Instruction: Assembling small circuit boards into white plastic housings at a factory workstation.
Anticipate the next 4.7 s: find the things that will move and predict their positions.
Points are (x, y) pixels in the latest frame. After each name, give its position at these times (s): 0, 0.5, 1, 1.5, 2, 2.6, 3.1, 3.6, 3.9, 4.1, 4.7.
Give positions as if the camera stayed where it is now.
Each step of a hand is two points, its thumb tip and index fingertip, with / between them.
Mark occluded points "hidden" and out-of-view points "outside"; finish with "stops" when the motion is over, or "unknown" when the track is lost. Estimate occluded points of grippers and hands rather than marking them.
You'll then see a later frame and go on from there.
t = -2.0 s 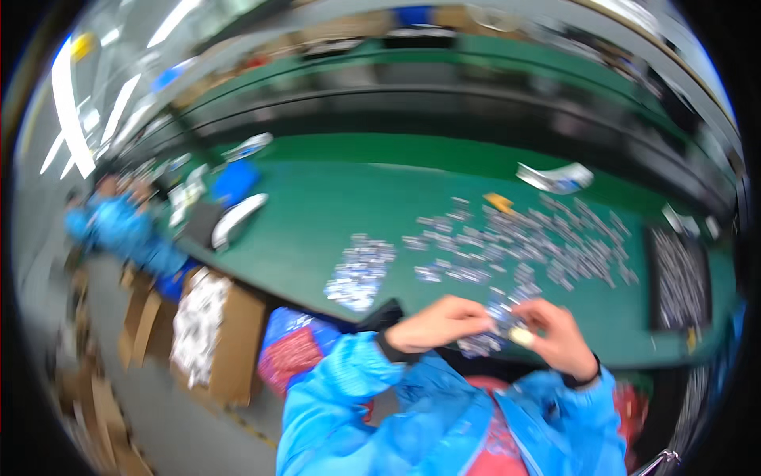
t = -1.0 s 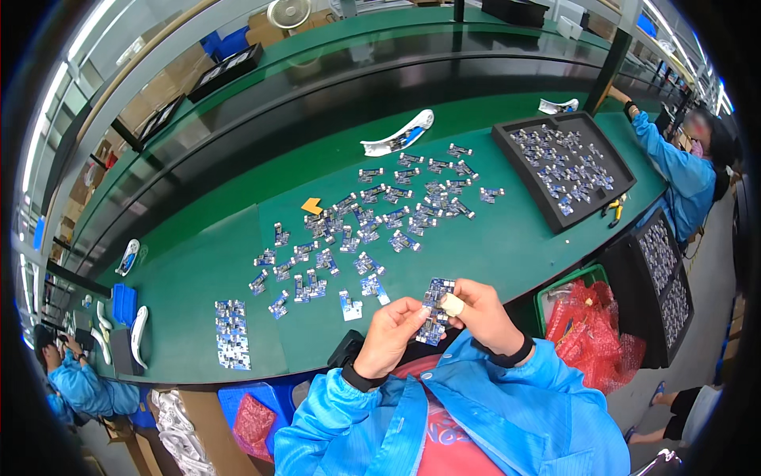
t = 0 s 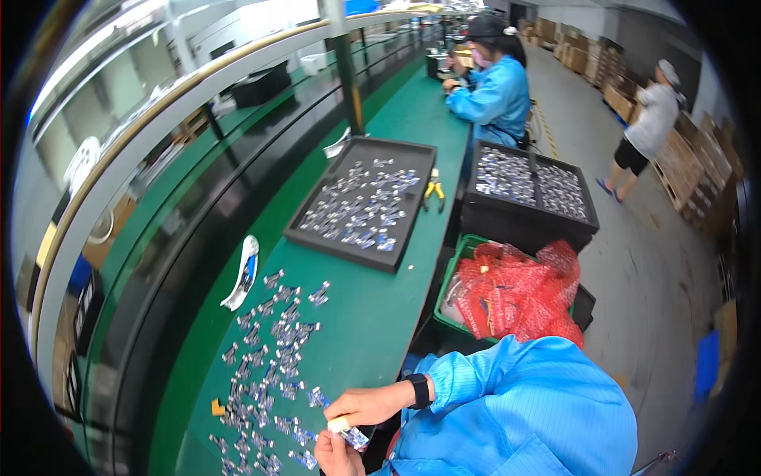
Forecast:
small blue circuit board strip: (354, 438) (365, 426) (373, 430) (358, 450) (328, 447) (301, 395) (289, 405) hidden hidden hidden hidden
left hand: (338, 431)/(343, 429) (343, 420)/(356, 423) (359, 433)/(357, 419) (343, 442)/(329, 425) (312, 439)/(302, 430) outside outside outside (290, 473)/(288, 466) (289, 469)/(295, 466) outside
right hand: (332, 430)/(344, 424) (453, 312)/(451, 307) (401, 384)/(385, 377) (360, 438)/(348, 440) (334, 443)/(320, 437) (307, 381)/(298, 376) (295, 398)/(284, 393) (282, 461)/(271, 450) (295, 455)/(278, 441) (306, 453)/(289, 442) (293, 434)/(278, 424)

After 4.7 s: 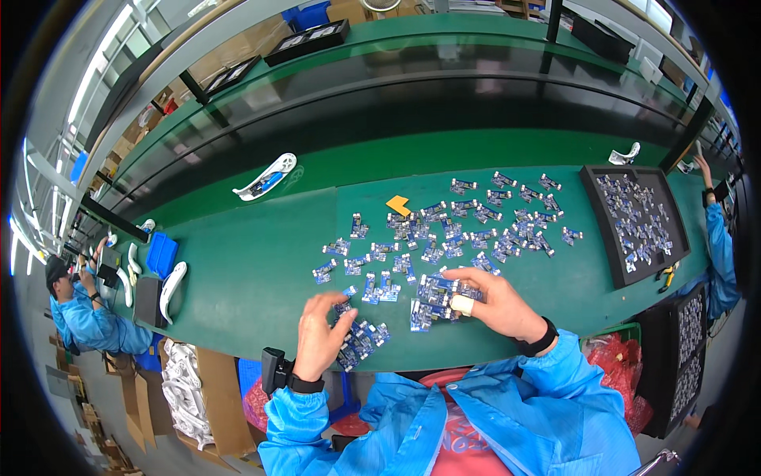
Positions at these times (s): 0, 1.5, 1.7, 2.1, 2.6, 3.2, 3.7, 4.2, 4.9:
blue circuit board strip: (446, 297) (462, 290) (472, 289) (491, 306) (480, 319) (485, 314) (490, 343) (317, 253) (307, 252)
left hand: (352, 312)/(343, 296) (452, 310)/(454, 292) (463, 309)/(461, 293) (475, 310)/(480, 306) (473, 306)/(477, 308) (473, 303)/(477, 306) (483, 325)/(492, 329) (309, 247)/(310, 243) (369, 354)/(339, 321)
right hand: (454, 301)/(447, 279) (532, 295)/(532, 268) (537, 286)/(538, 260) (500, 304)/(498, 307) (532, 272)/(529, 272) (502, 278)/(500, 274) (495, 325)/(496, 324) (614, 343)/(619, 343) (414, 350)/(412, 328)

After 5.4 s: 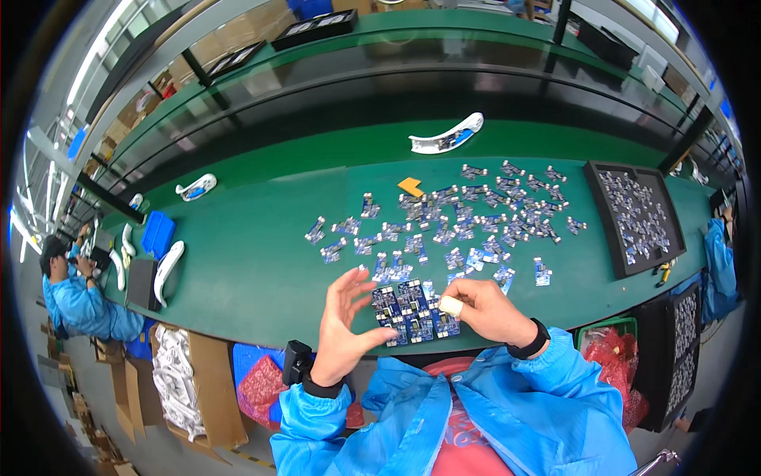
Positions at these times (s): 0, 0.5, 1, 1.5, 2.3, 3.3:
large blue circuit board panel: (414, 314) (454, 318) (466, 323) (379, 295) (379, 295) (377, 302)
left hand: (401, 334)/(368, 273) (443, 319)/(447, 302) (460, 319)/(465, 306) (362, 298)/(345, 274) (459, 312)/(464, 310) (376, 318)/(350, 299)
right hand: (442, 302)/(445, 304) (483, 330)/(478, 328) (487, 333)/(484, 337) (513, 313)/(508, 315) (620, 349)/(622, 341) (435, 321)/(432, 294)

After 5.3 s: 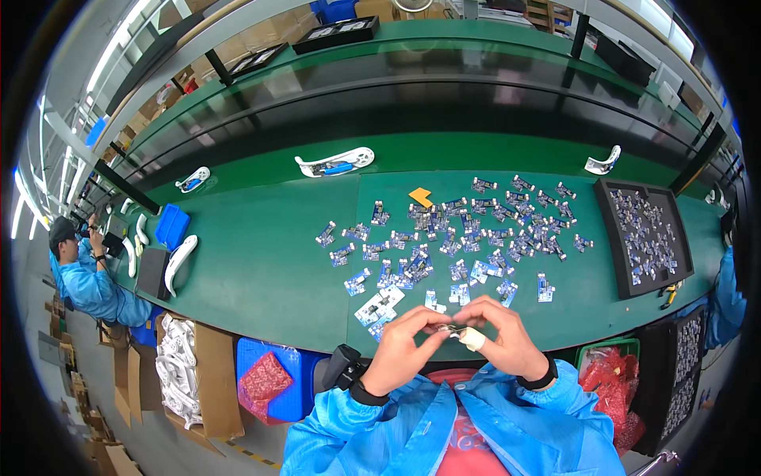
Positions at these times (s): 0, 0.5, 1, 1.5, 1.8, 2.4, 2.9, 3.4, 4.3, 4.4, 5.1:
large blue circuit board panel: (380, 312) (380, 312) (380, 312) (380, 312) (383, 306) (424, 326) (432, 322) (426, 319) (411, 319) (414, 320) (428, 340)
small blue circuit board: (449, 328) (468, 354) (448, 341) (328, 274) stops
left hand: (443, 334)/(443, 320) (460, 346)/(461, 340) (436, 325)/(441, 320) (333, 280)/(325, 266) (379, 317)/(368, 299) (420, 329)/(419, 313) (427, 325)/(429, 318) (432, 324)/(435, 308) (417, 333)/(418, 313) (419, 336)/(419, 315) (418, 327)/(424, 328)
right hand: (463, 340)/(461, 313) (470, 339)/(473, 336) (499, 329)/(502, 331) (596, 374)/(603, 364) (494, 345)/(494, 335) (448, 315)/(441, 311) (448, 322)/(443, 311) (445, 340)/(447, 323) (446, 306)/(443, 281) (446, 307)/(442, 282) (458, 306)/(457, 300)

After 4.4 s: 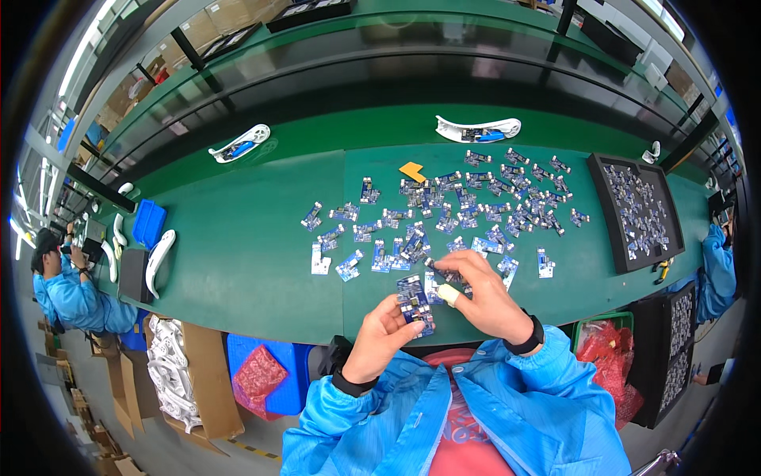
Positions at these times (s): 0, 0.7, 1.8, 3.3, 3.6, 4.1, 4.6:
large blue circuit board panel: (415, 306) (430, 325) (402, 311) hidden hidden hidden hidden
left hand: (422, 322)/(420, 300) (419, 313)/(425, 313) (394, 302)/(399, 296) (406, 248)/(400, 237) (405, 247)/(403, 240) (310, 179)/(309, 179) (383, 189)/(400, 166)
right hand: (447, 290)/(442, 264) (460, 288)/(457, 281) (538, 313)/(543, 313) (530, 292)/(530, 282) (525, 287)/(525, 278) (527, 269)/(524, 266) (526, 264)/(524, 257)

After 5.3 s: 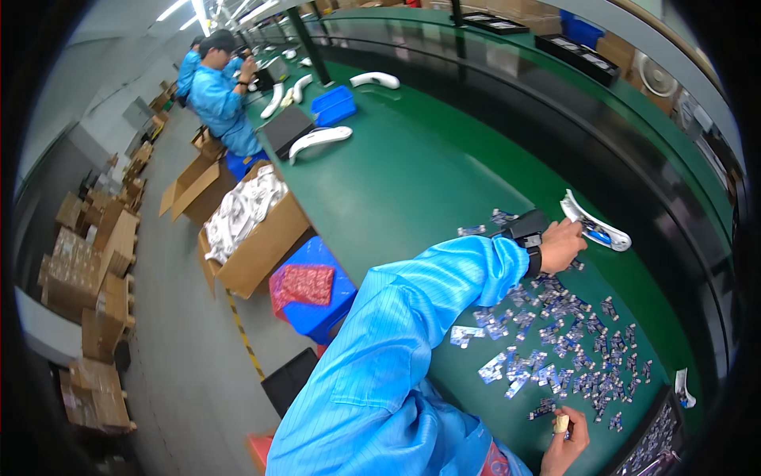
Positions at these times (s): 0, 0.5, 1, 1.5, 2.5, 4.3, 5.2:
pink bubble wrap bag: (302, 287) (302, 287) (319, 283) (323, 277) (303, 316) (373, 387) hidden
stack of blue circuit board panels: hidden hidden hidden hidden (326, 362) (323, 280) hidden
left hand: (572, 256)/(581, 250) (337, 327)/(335, 322) (308, 281)/(291, 281) (318, 275)/(309, 272) (324, 352)/(335, 335) (320, 283)/(327, 277) outside
right hand: (566, 421)/(566, 409) (531, 433)/(524, 421) (443, 430)/(442, 422) (357, 369)/(355, 362) (340, 333)/(361, 308) (407, 450)/(426, 434) unknown

